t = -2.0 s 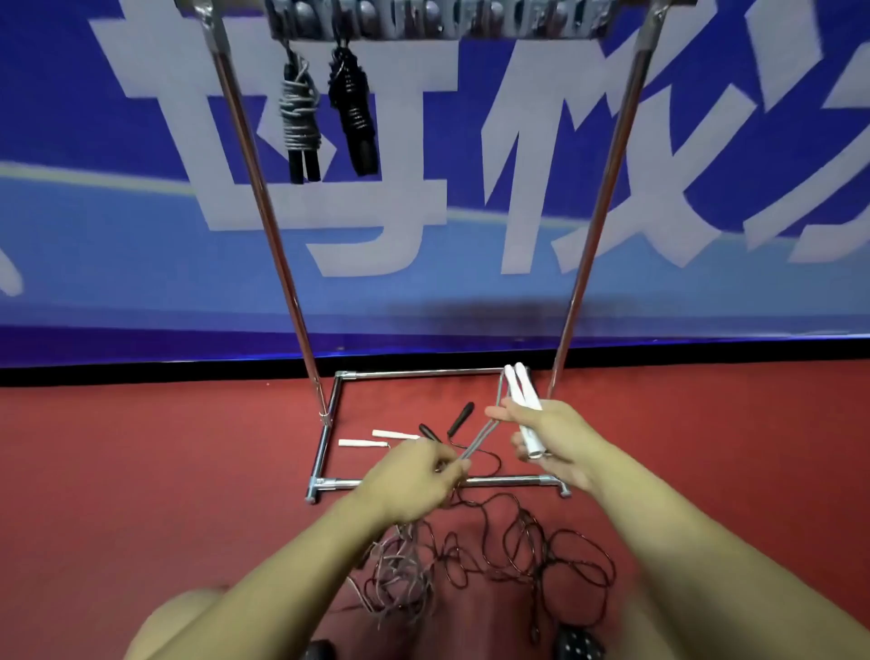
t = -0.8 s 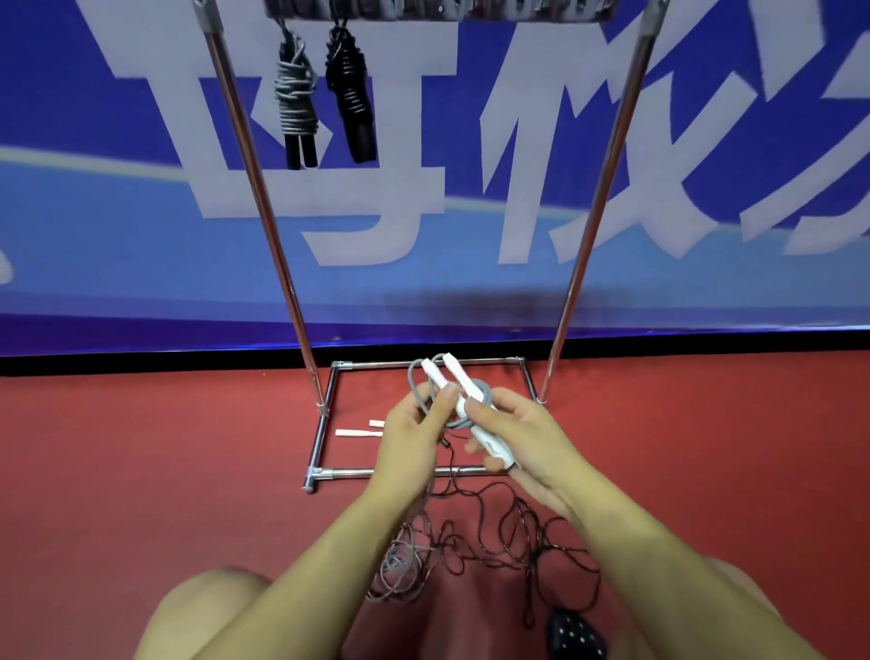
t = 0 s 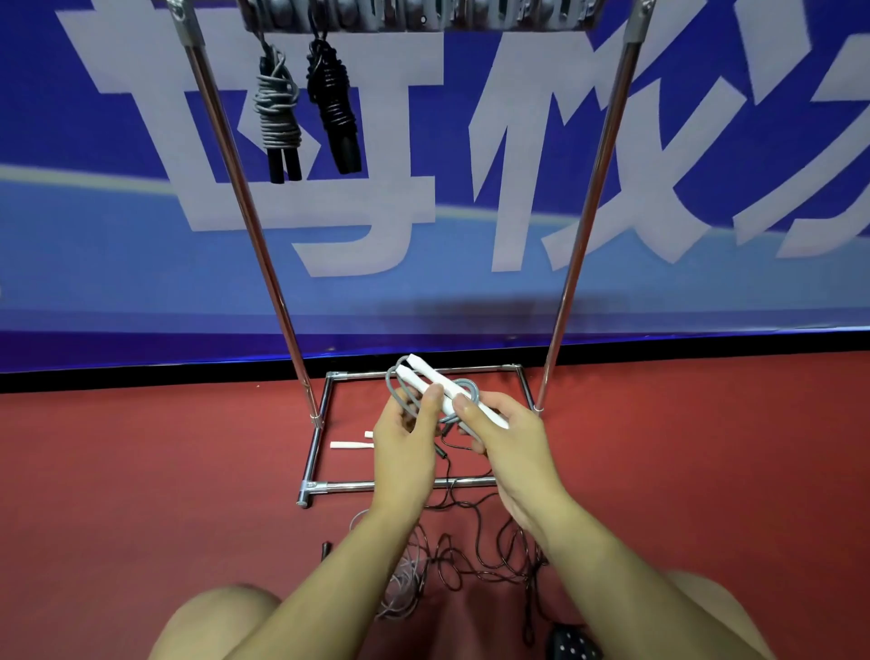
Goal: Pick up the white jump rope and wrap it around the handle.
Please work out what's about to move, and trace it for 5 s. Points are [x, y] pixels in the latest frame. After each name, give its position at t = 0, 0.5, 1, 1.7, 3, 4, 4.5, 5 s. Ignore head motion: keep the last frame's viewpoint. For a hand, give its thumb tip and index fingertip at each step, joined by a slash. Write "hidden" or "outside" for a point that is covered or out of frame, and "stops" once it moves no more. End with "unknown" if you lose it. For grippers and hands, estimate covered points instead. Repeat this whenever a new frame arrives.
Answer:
white-handled jump rope with gray cord: [449, 392] [463, 381] [456, 387] [473, 409] [457, 399] [456, 400] [459, 409] [455, 415]
left hand: [434, 386]/[443, 388] [465, 394]/[475, 426] [466, 394]/[478, 423] [468, 436]/[488, 425] [460, 399]/[479, 429] [458, 398]/[465, 456] [461, 412]/[473, 442] [448, 417]/[472, 441]
right hand: [459, 398]/[456, 397] [479, 387]/[475, 373] [502, 378]/[476, 366] [510, 371]/[488, 376] [487, 396]/[476, 386] [478, 410]/[478, 384] [470, 427]/[470, 398] [465, 438]/[463, 410]

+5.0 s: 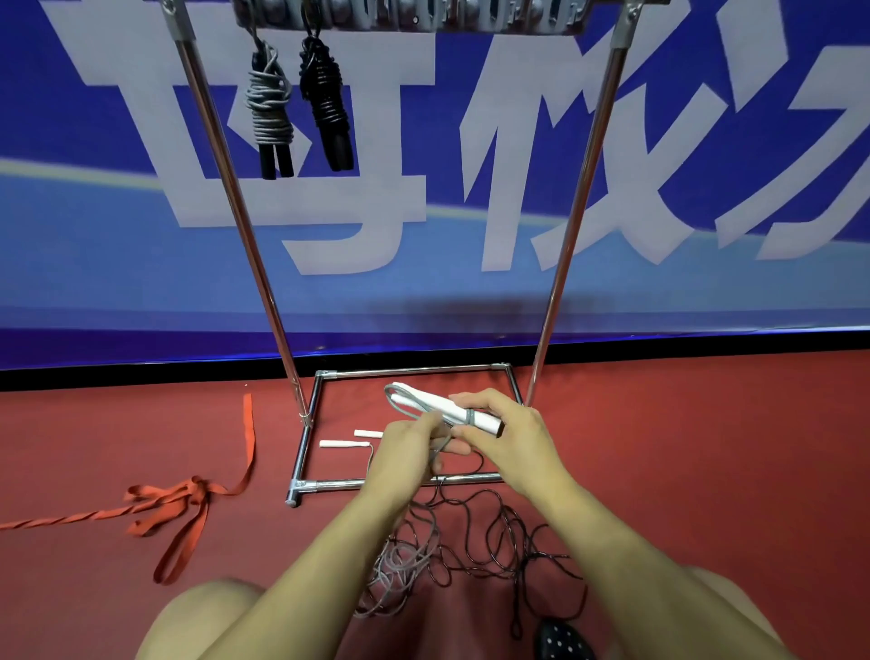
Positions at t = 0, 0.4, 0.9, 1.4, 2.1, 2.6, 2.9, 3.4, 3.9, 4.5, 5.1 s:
white-handled jump rope with gray cord: [446, 410] [443, 408] [472, 413] [483, 393] [459, 406] [460, 424] [485, 432] [483, 438] [479, 412] [477, 414] [461, 429]
left hand: [439, 412]/[462, 436] [442, 399]/[469, 437] [470, 417]/[471, 461] [461, 411]/[454, 444] [451, 403]/[469, 452] [467, 419]/[475, 456] [487, 432]/[491, 467] [488, 440]/[479, 479] [471, 419]/[460, 473] [445, 432]/[456, 454] [477, 417]/[453, 473]
right hand: [456, 432]/[454, 405] [464, 423]/[454, 400] [473, 441]/[459, 417] [483, 417]/[478, 399] [479, 407]/[458, 403] [468, 449]/[460, 417] [476, 467]/[461, 453] [480, 424]/[456, 433] [475, 412]/[469, 427] [483, 414]/[470, 417] [457, 468]/[466, 435]

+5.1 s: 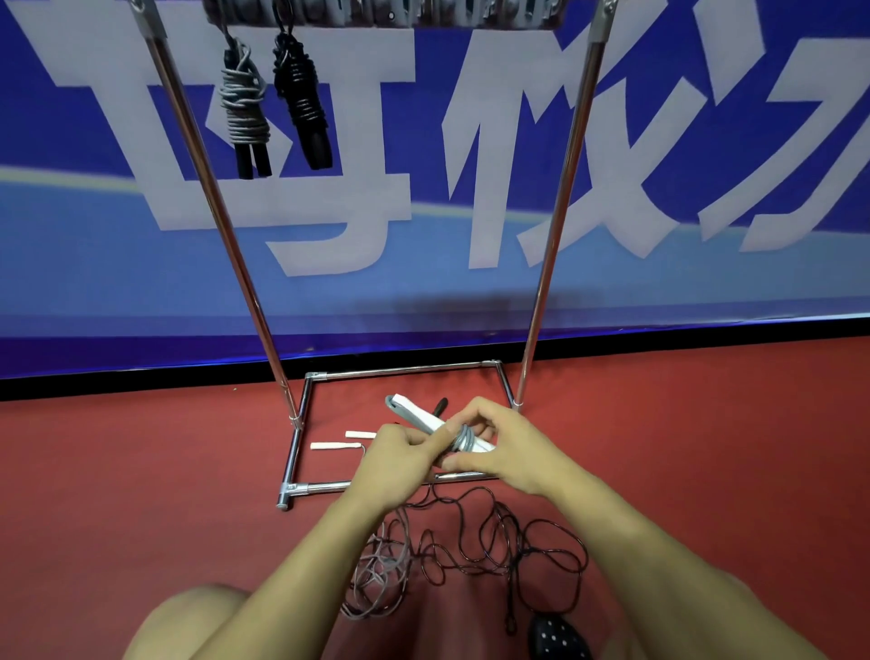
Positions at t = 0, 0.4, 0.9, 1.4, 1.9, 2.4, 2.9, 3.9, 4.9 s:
white-handled jump rope with gray cord: [446, 427] [460, 425] [470, 438] [487, 407] [470, 417] [456, 437] [476, 426] [469, 422] [473, 430]
left hand: [461, 415]/[439, 472] [471, 441]/[465, 471] [474, 450]/[478, 463] [460, 437]/[467, 468] [441, 439]/[459, 462] [445, 421]/[444, 493] [453, 418]/[460, 483] [439, 423]/[458, 458] [445, 422]/[457, 481]
right hand: [443, 466]/[451, 434] [444, 471]/[441, 439] [456, 448]/[435, 447] [471, 417]/[458, 424] [471, 407]/[452, 422] [448, 459]/[451, 432] [458, 449]/[446, 439] [469, 414]/[451, 418] [452, 452]/[450, 440]

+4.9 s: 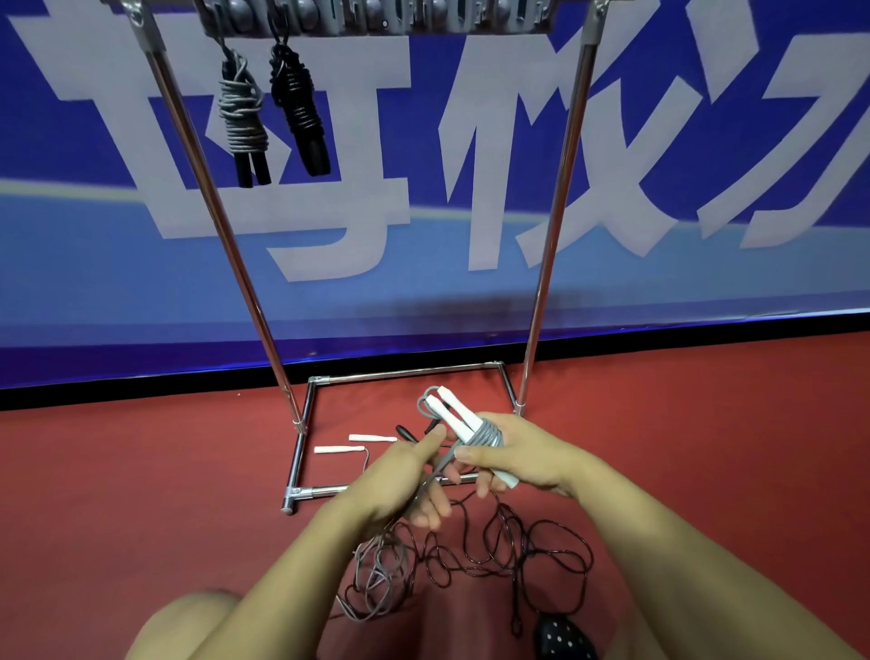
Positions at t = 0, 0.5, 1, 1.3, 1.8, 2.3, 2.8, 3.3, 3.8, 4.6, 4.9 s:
white-handled jump rope with gray cord: [472, 431] [490, 411] [474, 424] [471, 437] [478, 437] [472, 438] [464, 435] [469, 443] [482, 434] [473, 436] [481, 443]
left hand: [444, 423]/[457, 482] [453, 433]/[461, 470] [437, 417]/[454, 462] [450, 421]/[438, 479] [447, 450]/[455, 481] [450, 438]/[458, 464] [434, 440]/[447, 460] [448, 440]/[442, 476] [450, 442]/[448, 481] [436, 428]/[455, 443] [446, 434]/[461, 460]
right hand: [452, 453]/[449, 441] [467, 418]/[466, 427] [466, 414]/[451, 419] [449, 453]/[457, 431] [454, 457]/[458, 446] [467, 428]/[446, 438] [448, 438]/[451, 419] [449, 462]/[448, 446] [454, 457]/[466, 436] [459, 433]/[456, 421] [450, 456]/[454, 439]

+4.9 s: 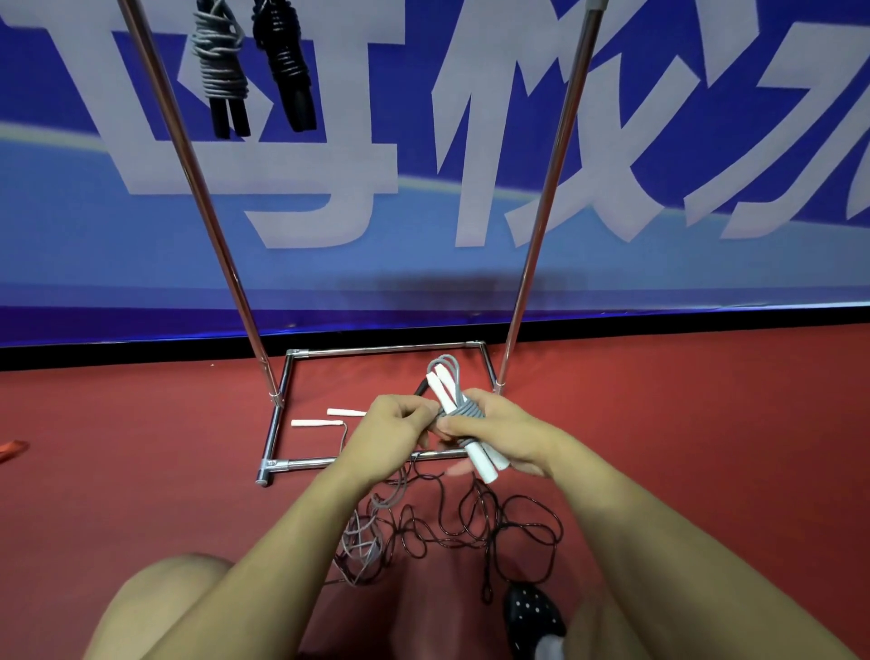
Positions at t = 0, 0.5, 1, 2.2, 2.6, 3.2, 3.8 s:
white-handled jump rope with gray cord: [465, 416] [463, 413] [473, 405] [472, 422] [483, 408] [469, 404] [472, 414]
left hand: [430, 406]/[445, 432] [428, 426]/[435, 480] [422, 408]/[431, 416] [412, 417]/[430, 454] [430, 402]/[433, 438] [420, 397]/[434, 421] [415, 400]/[424, 435]
right hand: [434, 429]/[438, 412] [439, 427]/[439, 420] [465, 384]/[445, 380] [439, 395]/[432, 408] [459, 377]/[452, 394] [458, 386]/[447, 387] [437, 404]/[433, 397]

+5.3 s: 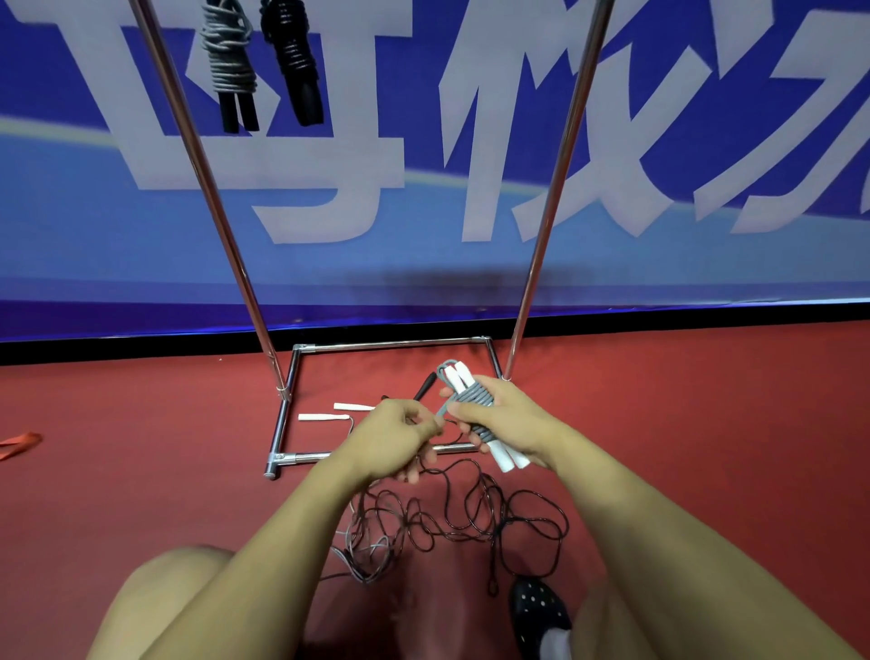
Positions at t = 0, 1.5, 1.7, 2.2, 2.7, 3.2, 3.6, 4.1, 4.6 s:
white-handled jump rope with gray cord: [483, 412] [492, 408] [489, 414] [477, 410] [468, 418] [470, 423] [473, 429] [469, 421] [482, 403]
left hand: [440, 415]/[437, 436] [445, 390]/[445, 428] [444, 389]/[445, 427] [431, 398]/[437, 416] [428, 402]/[435, 410] [428, 412]/[443, 425] [442, 391]/[449, 419] [435, 384]/[446, 412] [430, 410]/[445, 422]
right hand: [449, 408]/[443, 396] [456, 402]/[463, 388] [451, 406]/[455, 393] [467, 374]/[439, 389] [451, 391]/[437, 393] [442, 419]/[448, 400] [437, 422]/[445, 405] [443, 423]/[433, 401] [452, 405]/[452, 376]

